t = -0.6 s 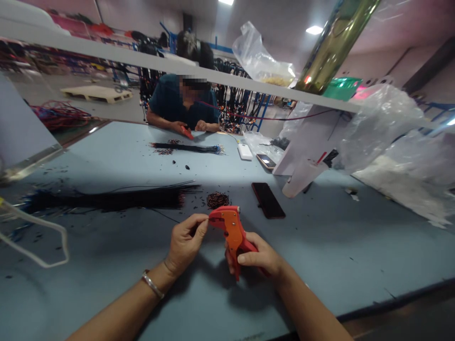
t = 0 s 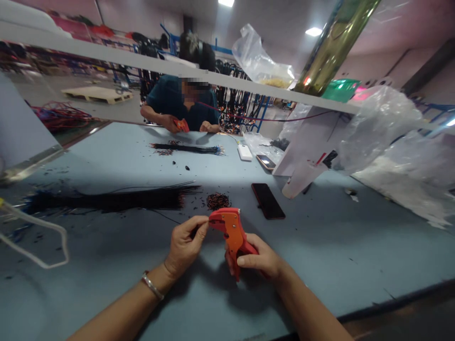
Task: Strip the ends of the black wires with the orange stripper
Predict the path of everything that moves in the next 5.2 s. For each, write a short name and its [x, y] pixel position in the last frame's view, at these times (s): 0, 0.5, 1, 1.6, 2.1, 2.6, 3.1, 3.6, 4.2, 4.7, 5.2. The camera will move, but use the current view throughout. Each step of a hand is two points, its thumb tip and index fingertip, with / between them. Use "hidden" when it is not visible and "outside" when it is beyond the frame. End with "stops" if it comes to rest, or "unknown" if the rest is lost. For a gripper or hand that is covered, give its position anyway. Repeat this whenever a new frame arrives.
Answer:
orange and red wire stripper: [235, 238] [233, 236] [232, 235] [234, 235] [235, 236] [233, 236] [233, 235] [231, 235] [234, 228] stops
left hand: [208, 224]/[212, 224] [207, 221]/[210, 224] [208, 221]/[211, 225] [208, 221]/[212, 224] [208, 223]/[212, 224] [207, 221]/[211, 223] [207, 220]/[211, 221] [207, 219]/[212, 219] [206, 216]/[209, 216] [205, 216]/[206, 221] [203, 215]/[205, 218]
right hand: [239, 264]/[231, 252] [231, 259]/[229, 252] [233, 258]/[228, 250] [235, 258]/[229, 251] [235, 261]/[230, 252] [232, 260]/[230, 254] [229, 258]/[230, 257] [225, 257]/[229, 257] [228, 245]/[230, 244] [233, 246]/[226, 236] [232, 248]/[224, 238]

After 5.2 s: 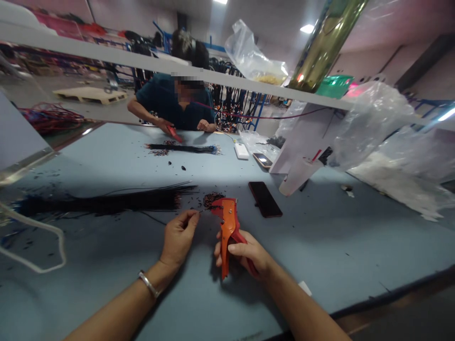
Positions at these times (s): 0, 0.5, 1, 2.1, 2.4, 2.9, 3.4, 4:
left hand: [199, 215]/[201, 219] [198, 214]/[200, 220] [202, 217]/[204, 222] [204, 219]/[206, 227] [204, 220]/[206, 225] [205, 219]/[207, 226] [204, 218]/[206, 224] [200, 215]/[202, 222]
right hand: [229, 248]/[220, 238] [229, 251]/[221, 240] [232, 250]/[220, 244] [228, 258]/[222, 252] [226, 260]/[224, 254] [224, 260]/[225, 257] [224, 254]/[227, 253] [234, 244]/[226, 235]

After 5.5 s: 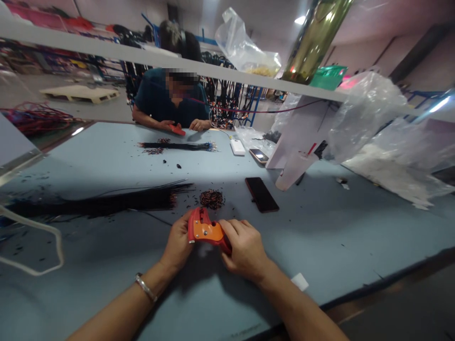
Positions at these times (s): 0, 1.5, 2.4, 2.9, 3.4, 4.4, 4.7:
orange and red wire stripper: [211, 233] [209, 222] [210, 220] [244, 207] [240, 212] [230, 231] [229, 246]
single thin black wire: [171, 224] [174, 225] [174, 224] [166, 226] [163, 224] [162, 223] [156, 222]
left hand: [205, 226]/[205, 222] [210, 224]/[205, 230] [210, 219]/[204, 228] [200, 214]/[201, 218] [195, 212]/[196, 218] [194, 210]/[195, 214] [185, 207]/[187, 209]
right hand: [224, 247]/[217, 224] [222, 236]/[220, 227] [220, 233]/[220, 224] [241, 219]/[232, 214] [244, 219]/[231, 219] [237, 231]/[220, 235] [234, 245]/[217, 252]

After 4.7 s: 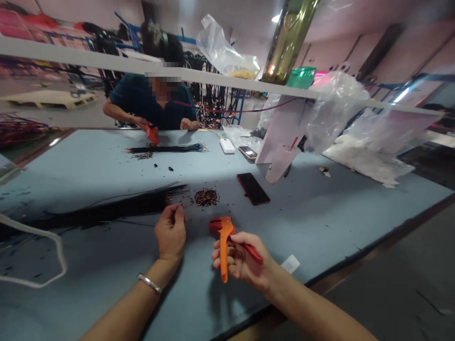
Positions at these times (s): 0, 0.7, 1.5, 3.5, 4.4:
orange and red wire stripper: [226, 239] [206, 223] [207, 240] [237, 206] [239, 200]
right hand: [231, 238]/[216, 245] [211, 226]/[197, 232] [212, 238]/[199, 248] [242, 206]/[232, 213] [241, 204]/[233, 207]

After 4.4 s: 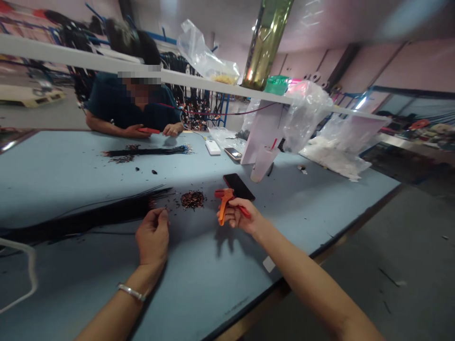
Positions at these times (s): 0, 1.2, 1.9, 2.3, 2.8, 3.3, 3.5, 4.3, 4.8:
orange and red wire stripper: [225, 201] [231, 211] [218, 227] [215, 221] [208, 228] [193, 224] [195, 222] [187, 232] [204, 208]
single thin black wire: [135, 234] [137, 233] [135, 233] [134, 232] [132, 234] [129, 235] [128, 235] [126, 235] [146, 225]
left hand: [166, 211]/[167, 215] [167, 211]/[169, 213] [167, 211]/[168, 214] [165, 211]/[167, 214] [161, 212]/[164, 214] [158, 212]/[162, 213] [156, 212]/[160, 213] [154, 212]/[157, 213] [176, 213]/[176, 212]
right hand: [227, 204]/[220, 208] [234, 214]/[227, 220] [225, 235]/[219, 243] [221, 224]/[209, 232] [216, 229]/[204, 238] [200, 227]/[190, 236] [200, 225]/[192, 234] [193, 239]/[188, 242] [206, 224]/[200, 220]

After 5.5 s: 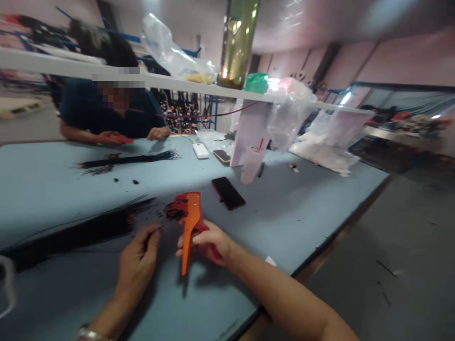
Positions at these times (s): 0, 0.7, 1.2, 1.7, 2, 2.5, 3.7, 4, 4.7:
orange and red wire stripper: [192, 220] [188, 230] [191, 225] [178, 255] [181, 255] stops
single thin black wire: [124, 250] [118, 258] [131, 255] [111, 259] [129, 255] [139, 254] [151, 240] [144, 249] [133, 263]
left hand: [161, 233]/[163, 232] [157, 233]/[160, 236] [172, 241]/[179, 237] [147, 239]/[153, 233] [168, 243]/[174, 237] [178, 249]/[182, 247] [161, 236]/[165, 236] [163, 242]/[171, 224] [181, 247]/[185, 250]
right hand: [193, 242]/[184, 226] [190, 248]/[184, 236] [193, 244]/[189, 233] [192, 265]/[184, 239] [187, 271]/[181, 245] [181, 245]/[182, 245] [205, 222]/[205, 229] [197, 232]/[196, 238] [190, 239]/[191, 247]

